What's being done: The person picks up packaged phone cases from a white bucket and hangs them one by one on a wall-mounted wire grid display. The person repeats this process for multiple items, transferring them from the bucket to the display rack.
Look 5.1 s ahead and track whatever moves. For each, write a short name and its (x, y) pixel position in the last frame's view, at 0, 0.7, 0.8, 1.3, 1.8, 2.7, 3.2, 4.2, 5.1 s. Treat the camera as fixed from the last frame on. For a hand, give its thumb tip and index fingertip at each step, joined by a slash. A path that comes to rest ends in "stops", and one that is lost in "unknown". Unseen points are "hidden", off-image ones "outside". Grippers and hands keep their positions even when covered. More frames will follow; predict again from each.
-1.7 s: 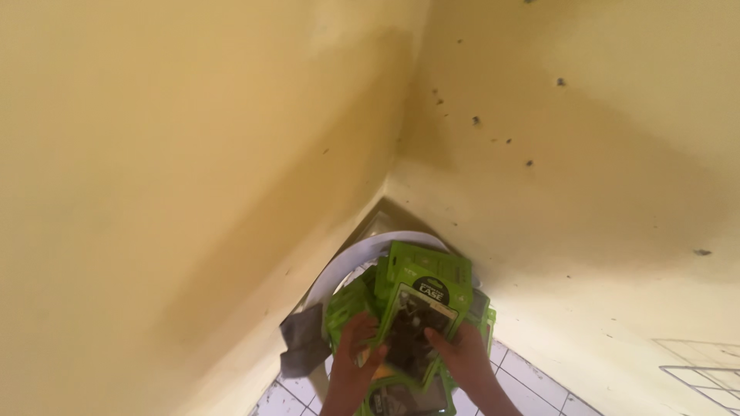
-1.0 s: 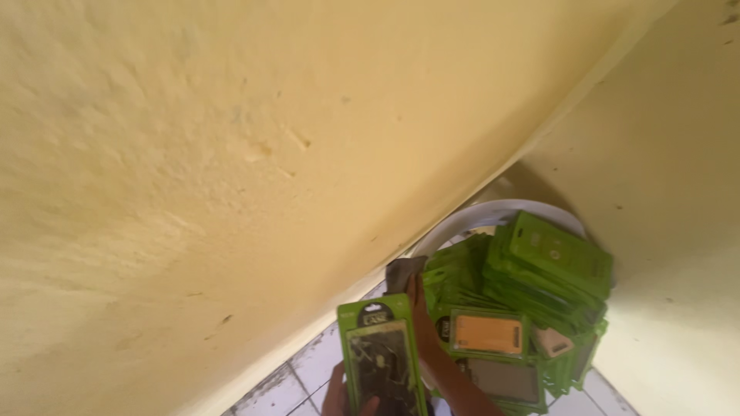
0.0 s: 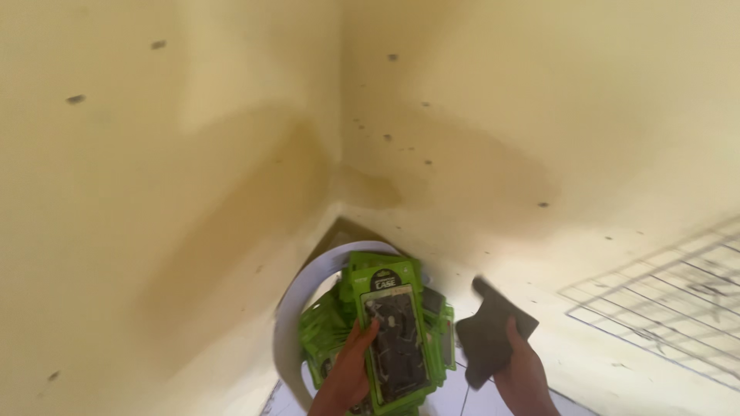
black patterned phone case in green package: (395, 335) (456, 275) (449, 268) (427, 259) (469, 302) (429, 301) (423, 252) (329, 369) outside
dark gray-brown wiping cloth: (491, 332) (517, 308) (516, 314) (490, 382) (531, 361) (555, 256) (476, 291) (376, 329) (307, 323)
left hand: (373, 321)/(380, 312) (443, 251)/(484, 254) (441, 247)/(480, 251) (417, 237)/(456, 235) (490, 275)/(463, 243) (430, 252)/(459, 253) (414, 209)/(447, 213) (283, 322)/(312, 313) (274, 379)/(299, 379)
right hand: (506, 326)/(504, 314) (474, 357)/(465, 288) (473, 366)/(461, 297) (502, 345)/(486, 336) (506, 329)/(503, 327) (548, 285)/(536, 249) (466, 351)/(437, 300) (388, 337)/(391, 338) (324, 345)/(317, 331)

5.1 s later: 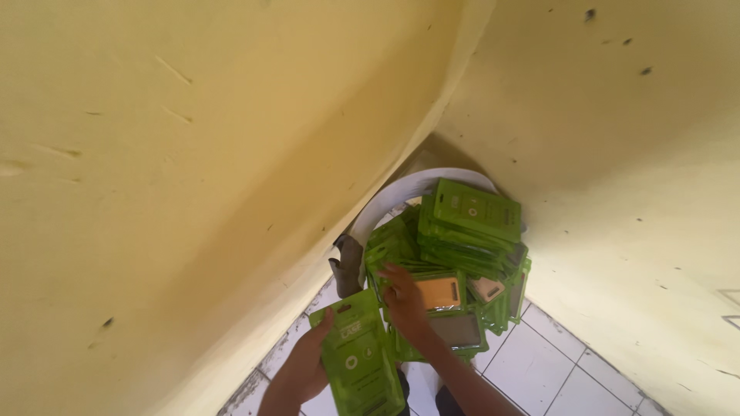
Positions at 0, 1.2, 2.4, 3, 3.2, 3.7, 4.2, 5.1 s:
black patterned phone case in green package: (357, 356) outside outside outside outside outside hidden hidden
left hand: (328, 314)/(353, 315) outside unknown
right hand: (384, 285)/(377, 267) outside unknown

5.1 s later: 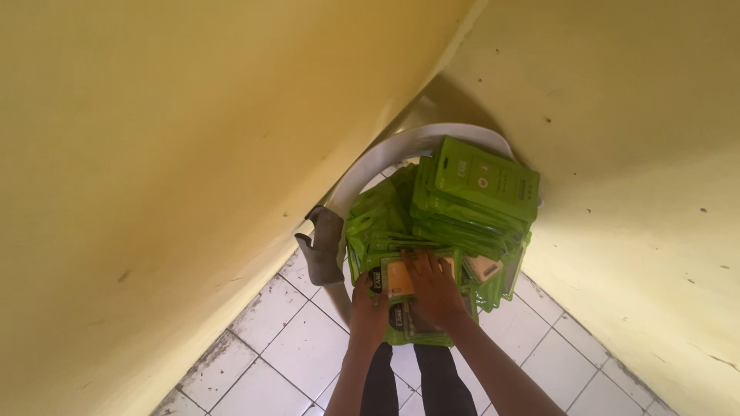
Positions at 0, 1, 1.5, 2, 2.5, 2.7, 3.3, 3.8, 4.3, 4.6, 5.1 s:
orange phone case in green package: (410, 276) (422, 284) (414, 363) outside (324, 358) (301, 366) (305, 367) (367, 356) (430, 324) (403, 317) (437, 343)
dark gray-brown wiping cloth: (323, 245) (323, 245) (323, 245) (323, 245) (323, 245) (319, 234) (335, 232) (414, 292) (443, 415) (418, 385) (535, 364)
left hand: (383, 292)/(363, 272) (403, 286)/(402, 272) (382, 336)/(378, 308) (326, 392)/(295, 362) (265, 361)/(283, 336) (247, 378)/(264, 351) (257, 375)/(278, 352) (307, 344)/(352, 308) (331, 322)/(431, 267) (275, 319)/(406, 260) (330, 324)/(437, 268)
right hand: (409, 298)/(405, 248) (429, 296)/(441, 256) (451, 333)/(448, 302) (422, 343)/(410, 321) (366, 241)/(347, 258) (311, 260)/(335, 209) (341, 229)/(346, 223) (420, 373)/(436, 271) outside outside (568, 378)/(509, 319)

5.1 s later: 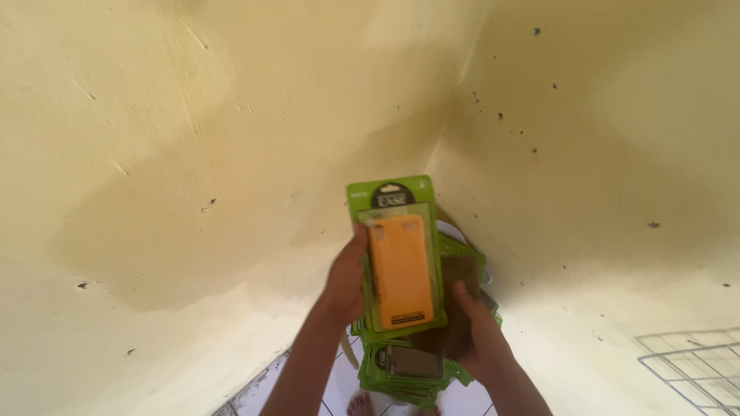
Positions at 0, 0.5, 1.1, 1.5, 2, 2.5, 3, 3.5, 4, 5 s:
orange phone case in green package: (397, 259) (390, 240) (386, 283) (387, 269) (376, 240) (370, 239) (330, 287) (346, 386) (344, 389) outside
dark gray-brown wiping cloth: (453, 306) (403, 293) (477, 230) (386, 242) (376, 259) (374, 273) (381, 347) (360, 282) (354, 287) (354, 287)
left hand: (358, 224)/(396, 224) (373, 206)/(389, 193) (356, 218)/(397, 221) (352, 196)/(398, 208) (352, 185)/(390, 197) (328, 192)/(372, 203) (288, 250)/(329, 246) (305, 332)/(338, 334) (304, 343)/(337, 344) outside
right hand: (458, 291)/(438, 280) (415, 331)/(417, 290) (458, 266)/(455, 257) (367, 291)/(362, 240) (391, 320)/(373, 254) (379, 332)/(358, 279) (400, 394)/(376, 353) (364, 306)/(358, 283) (351, 314)/(340, 283) outside

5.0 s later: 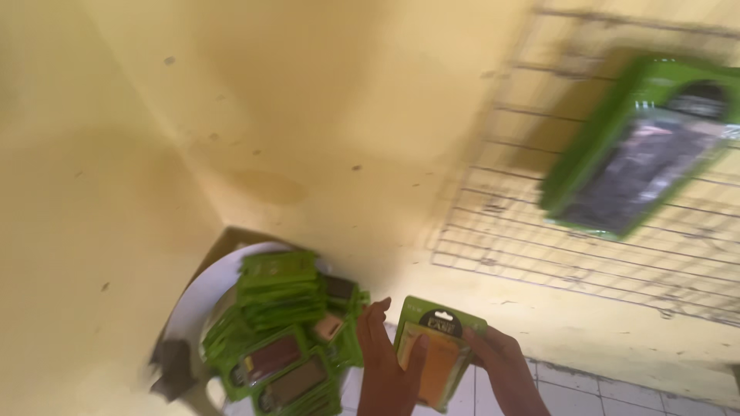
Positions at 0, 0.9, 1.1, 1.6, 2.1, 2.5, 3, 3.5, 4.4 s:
orange phone case in green package: (432, 356) (622, 169) (613, 187) (613, 187) (609, 177) (598, 167) (598, 167) hidden hidden
left hand: (423, 341)/(391, 305) outside outside/(727, 65) (724, 79)/(711, 62) (689, 93)/(675, 61) (572, 164)/(555, 147) (346, 359)/(342, 352) (237, 387)/(238, 379) (248, 343)/(245, 338)
right hand: (469, 337)/(456, 333) outside outside outside (731, 134)/outside (710, 207)/(691, 205) (462, 297)/(457, 300) (301, 322)/(304, 315) (273, 299)/(265, 283)

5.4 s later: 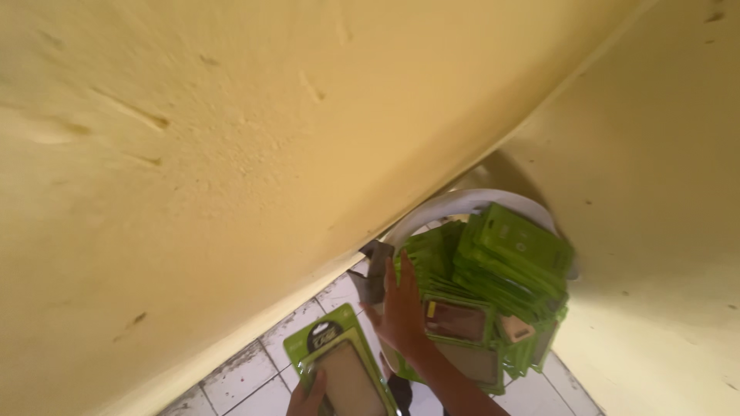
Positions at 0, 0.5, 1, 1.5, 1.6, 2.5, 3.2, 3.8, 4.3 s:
clear phone case in green package: (342, 376) (334, 371) (418, 340) (502, 334) (517, 321) (574, 327) (590, 291) (554, 305) (491, 362)
dark gray-brown wiping cloth: (372, 273) (368, 268) (529, 339) (643, 334) (543, 318) (648, 324) (611, 415) (556, 388) (649, 397)
left hand: (322, 367)/(325, 358) (315, 361)/(320, 352) (400, 318)/(411, 315) (491, 301)/(496, 293) (510, 288)/(527, 283) (569, 240)/(635, 245) (576, 183)/(673, 206) (589, 309)/(540, 186) (499, 283)/(555, 281)
right hand: (363, 303)/(390, 257) (373, 274)/(378, 269) (557, 347)/(534, 314) (614, 366)/(684, 314) (533, 343)/(570, 302) (579, 410)/(635, 332) (589, 411)/(570, 368) outside/(571, 380) outside/(695, 379)

